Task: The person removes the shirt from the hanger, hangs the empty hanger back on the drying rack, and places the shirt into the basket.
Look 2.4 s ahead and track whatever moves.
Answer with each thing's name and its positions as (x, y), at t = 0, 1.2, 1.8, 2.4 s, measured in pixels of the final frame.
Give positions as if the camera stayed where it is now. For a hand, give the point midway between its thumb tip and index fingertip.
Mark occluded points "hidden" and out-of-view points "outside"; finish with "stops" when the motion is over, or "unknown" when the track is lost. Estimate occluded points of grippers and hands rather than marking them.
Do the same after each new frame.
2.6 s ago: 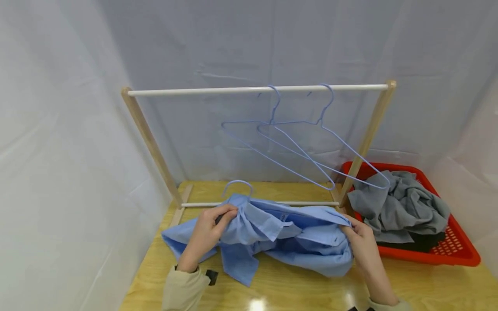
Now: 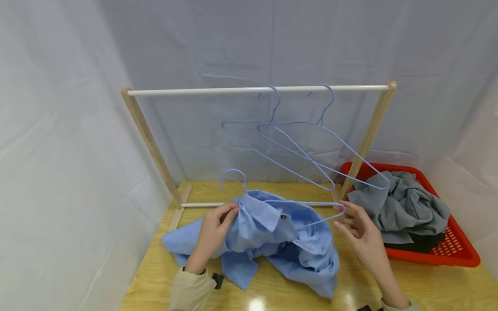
light blue wire hanger: (249, 216) (278, 228) (320, 220) (343, 198)
left hand: (235, 207) (253, 218) (233, 215) (208, 214)
right hand: (326, 211) (309, 223) (347, 213) (370, 199)

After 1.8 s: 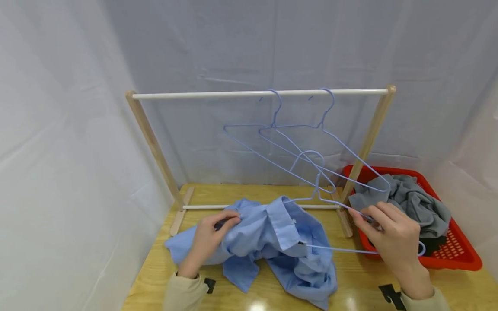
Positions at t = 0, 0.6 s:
light blue wire hanger: (321, 221) (344, 200)
left hand: (235, 216) (210, 216)
right hand: (347, 214) (370, 201)

